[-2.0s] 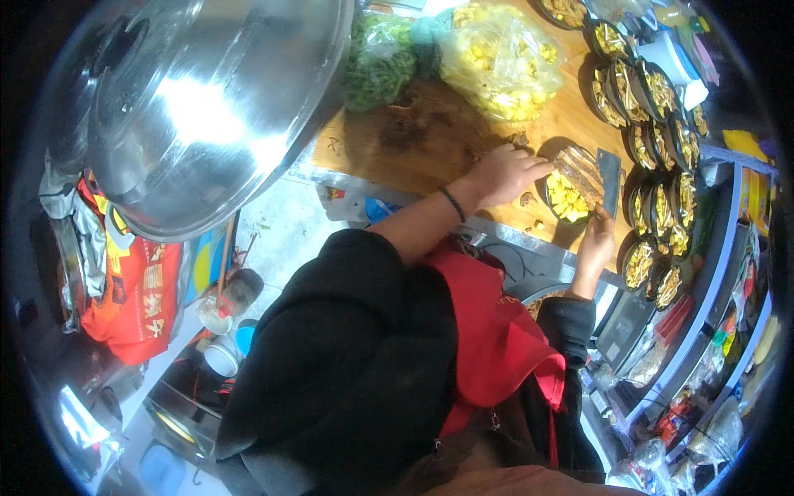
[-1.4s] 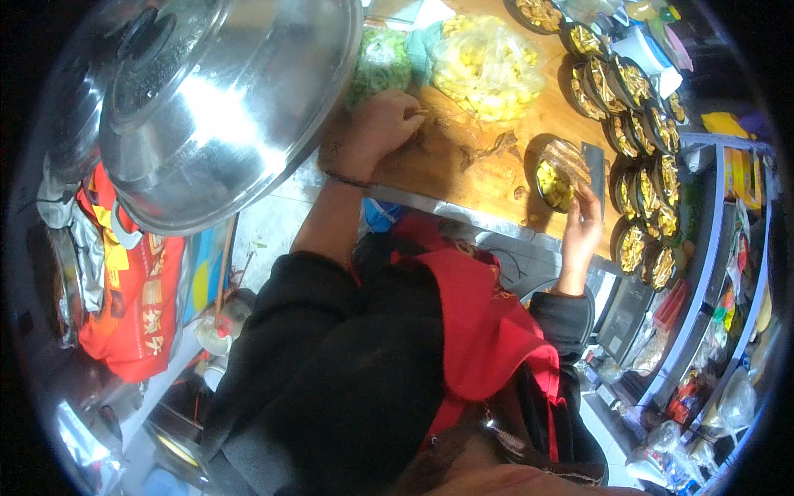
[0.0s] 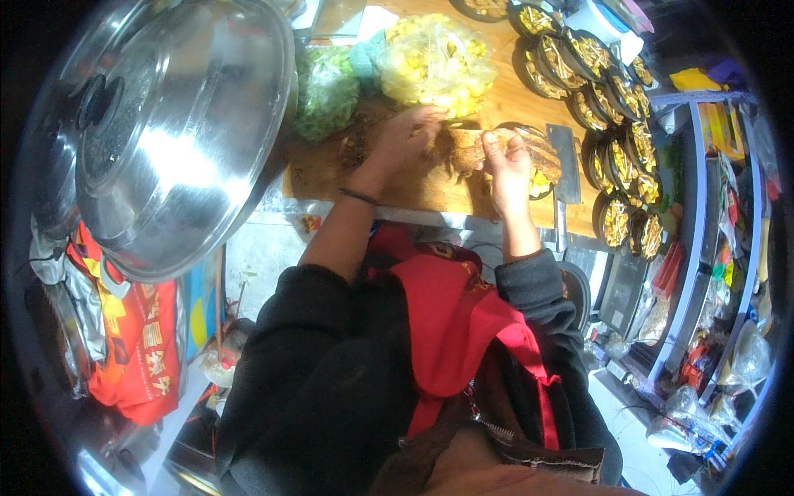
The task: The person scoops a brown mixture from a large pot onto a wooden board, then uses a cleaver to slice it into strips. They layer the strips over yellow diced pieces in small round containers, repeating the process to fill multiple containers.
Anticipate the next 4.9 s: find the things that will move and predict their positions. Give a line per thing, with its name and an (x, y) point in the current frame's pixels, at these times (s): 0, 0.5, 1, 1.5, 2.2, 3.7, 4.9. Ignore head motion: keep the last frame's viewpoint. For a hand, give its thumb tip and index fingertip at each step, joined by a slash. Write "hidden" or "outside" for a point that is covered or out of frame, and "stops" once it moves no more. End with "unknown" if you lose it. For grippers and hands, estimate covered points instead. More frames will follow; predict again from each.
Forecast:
steel cleaver: (563, 174) (563, 174) (563, 174) (566, 171) (584, 188) (573, 181) (566, 168)
broad brown coated meat slice: (471, 149) (452, 179) (453, 166) (460, 169) (454, 169) (457, 162) (530, 171)
left hand: (439, 131)/(443, 112) (436, 173)/(435, 171) (433, 153)/(433, 141) (440, 203)/(443, 192) (430, 190)/(427, 180) (434, 154)/(440, 148) (507, 155)/(509, 145)
right hand: (486, 136)/(487, 133) (478, 182)/(478, 180) (476, 190)/(472, 181) (558, 216)/(573, 198) (566, 237)/(564, 235) (564, 217)/(573, 214) (547, 179)/(546, 179)

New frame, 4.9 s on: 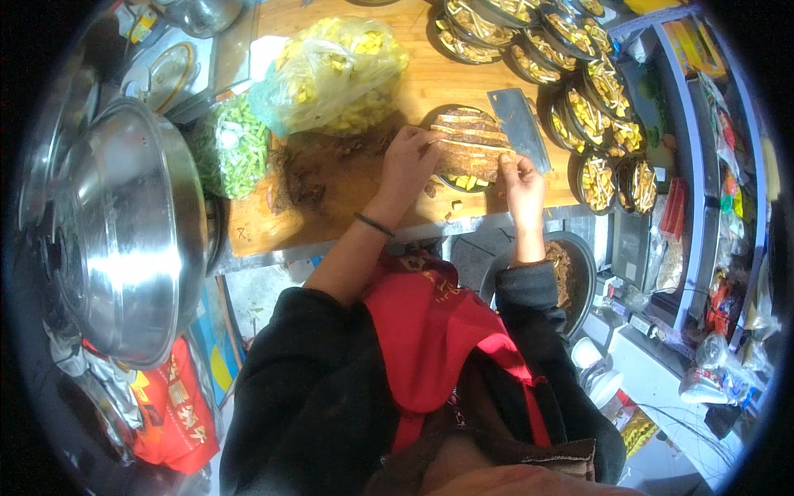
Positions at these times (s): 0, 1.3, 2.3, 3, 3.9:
small brown meat strip: hidden hidden hidden (315, 189) (362, 176)
left hand: (440, 148)/(440, 136) (434, 150)/(431, 143) (441, 180)/(443, 171) (318, 190)/(312, 179) (352, 181)/(361, 171)
right hand: (498, 159)/(499, 158) (508, 156)/(512, 151) (490, 184)/(492, 178) (476, 198)/(475, 193) (369, 204)/(377, 165)

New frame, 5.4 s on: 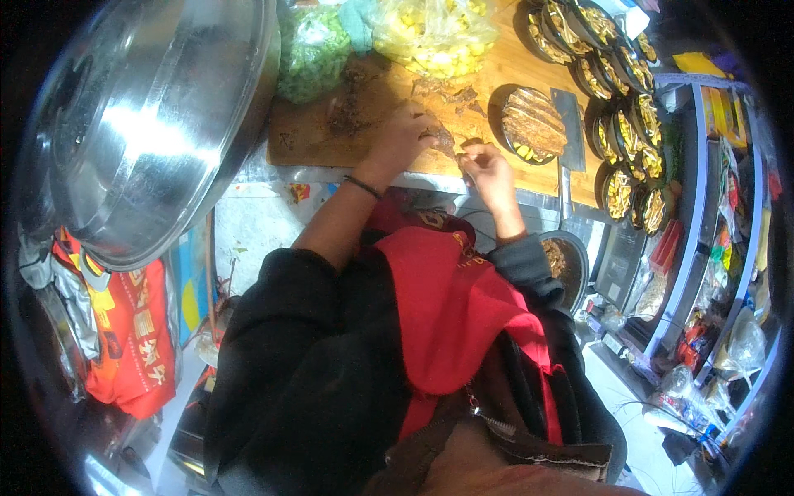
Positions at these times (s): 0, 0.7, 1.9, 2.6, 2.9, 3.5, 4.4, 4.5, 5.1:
steel cleaver: (568, 139) (570, 133) (439, 126) (579, 152) (571, 136) stops
small brown meat strip: (440, 140) (441, 141) (439, 144) (438, 141) (432, 138) (439, 132) (521, 149) (518, 143) (524, 131)
left hand: (437, 139)/(436, 124) (435, 138)/(438, 130) (437, 156)/(442, 151) (434, 145)/(432, 141) (421, 152)/(417, 142) (438, 146)/(441, 131) (508, 145)/(510, 143) (511, 139)/(510, 134) (507, 121)/(506, 113)
right hand: (465, 158)/(465, 153) (563, 173)/(578, 156) (468, 166)/(482, 164) (569, 189)/(578, 188) (558, 167)/(574, 164) (482, 151)/(483, 127) (516, 159)/(517, 152) (523, 151)/(523, 146) (537, 137)/(541, 138)

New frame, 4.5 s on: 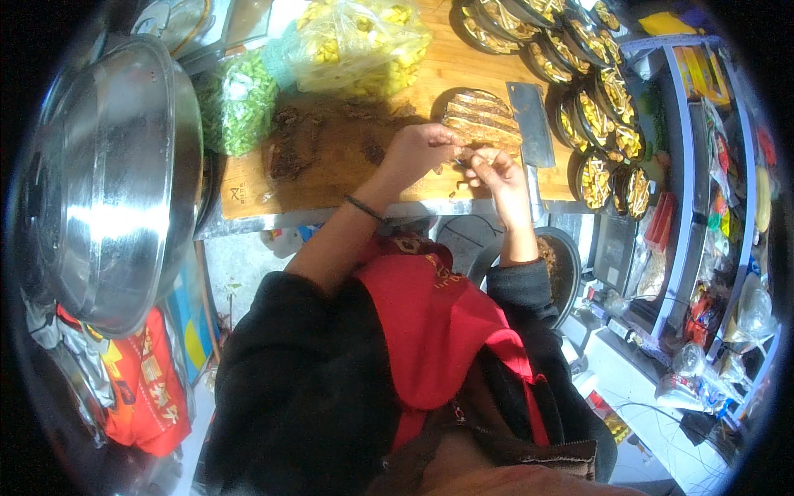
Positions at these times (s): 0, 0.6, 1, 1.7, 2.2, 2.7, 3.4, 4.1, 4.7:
small brown meat strip: (463, 155) (470, 139) (471, 140) (473, 144) (473, 144) hidden hidden hidden hidden
small brown meat scrap: (372, 149) (372, 149) (372, 149) (375, 153) (414, 149) (500, 150) (489, 149) (503, 149) (478, 148)
left hand: (457, 151)/(457, 145) (452, 132)/(450, 123) (451, 127)/(451, 121) (378, 148)/(373, 130) (411, 159)/(408, 146) (489, 147)/(487, 143) (477, 127)/(476, 121) (488, 167)/(498, 153) (424, 168)/(435, 154)
right hand: (472, 162)/(472, 156) (488, 141)/(493, 141) (493, 148)/(498, 147) (490, 137)/(489, 129) (402, 175)/(405, 141) (512, 155)/(516, 148) (510, 148)/(517, 144) (516, 150)/(524, 147) (527, 153)/(528, 144)

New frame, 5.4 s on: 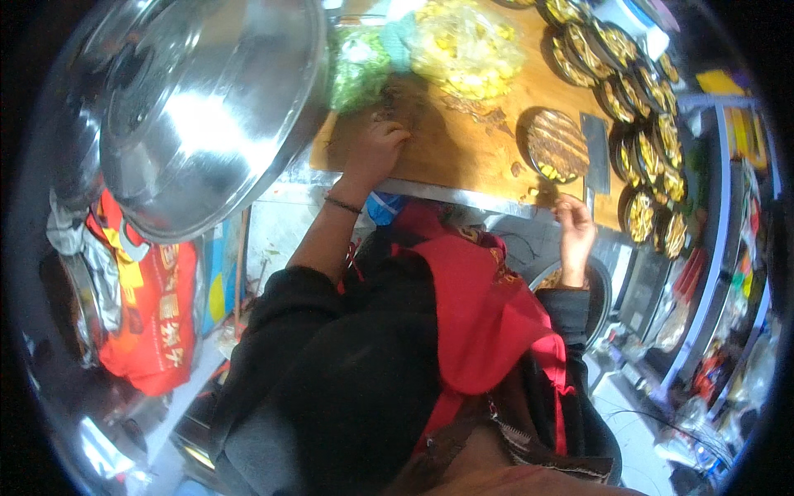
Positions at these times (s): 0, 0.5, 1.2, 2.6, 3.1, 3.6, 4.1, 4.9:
long brown coated meat slice: hidden hidden (505, 307) (556, 171) stops
left hand: (400, 143)/(403, 133) (397, 119)/(396, 112) (446, 115)/(448, 110) (544, 154)/(544, 141) (533, 147)/(529, 140) (527, 147)/(522, 143) (519, 171)/(529, 160) (536, 169)/(535, 153)
right hand: (560, 203)/(560, 196) (514, 327)/(512, 328) (512, 307)/(503, 316) (582, 179)/(579, 174) (574, 171)/(579, 170) (577, 177)/(581, 177) (575, 190)/(582, 187) (571, 182)/(578, 187)

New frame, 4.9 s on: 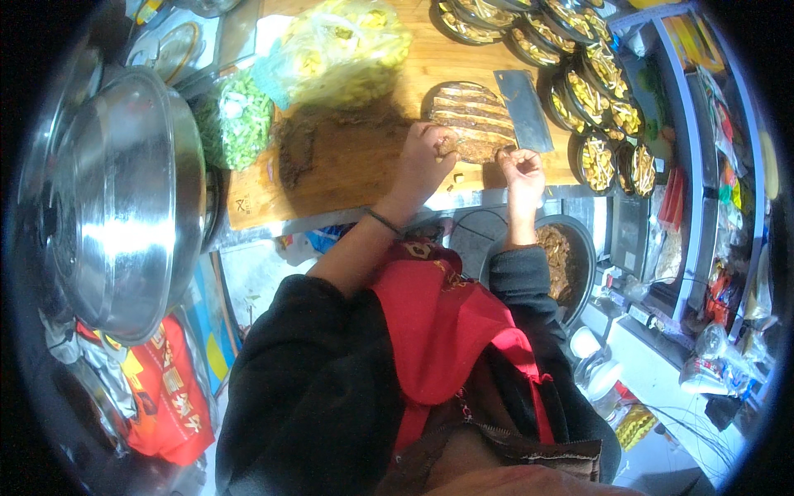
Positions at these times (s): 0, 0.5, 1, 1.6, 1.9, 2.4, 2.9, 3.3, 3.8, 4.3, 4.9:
steel cleaver: (525, 115) (525, 115) (528, 118) (493, 152) (376, 192) (358, 163) (435, 175) (432, 187) (375, 175) (533, 134) (520, 117)
long brown coated meat slice: (474, 149) (412, 155) (381, 181) (383, 179) (389, 178) (348, 166) (393, 171) (390, 169) (383, 176) (382, 163) (380, 155)
left hand: (454, 154)/(447, 138) (373, 161)/(375, 136) (351, 185)/(345, 166) (354, 193)/(354, 184) (355, 195)/(356, 187) (331, 180)/(332, 171) (400, 186)/(396, 175) (405, 209)/(413, 196) (388, 209)/(397, 199) (368, 153)/(366, 142) (389, 169)/(374, 165)
right hand: (501, 154)/(511, 156) (462, 176)/(473, 170) (532, 172)/(545, 147) (514, 217)/(516, 219) (430, 230)/(440, 224) (410, 206)/(420, 198) (486, 222)/(495, 216) (485, 224)/(492, 215) (423, 195)/(435, 188) (537, 189)/(543, 179) (521, 153)/(535, 146)

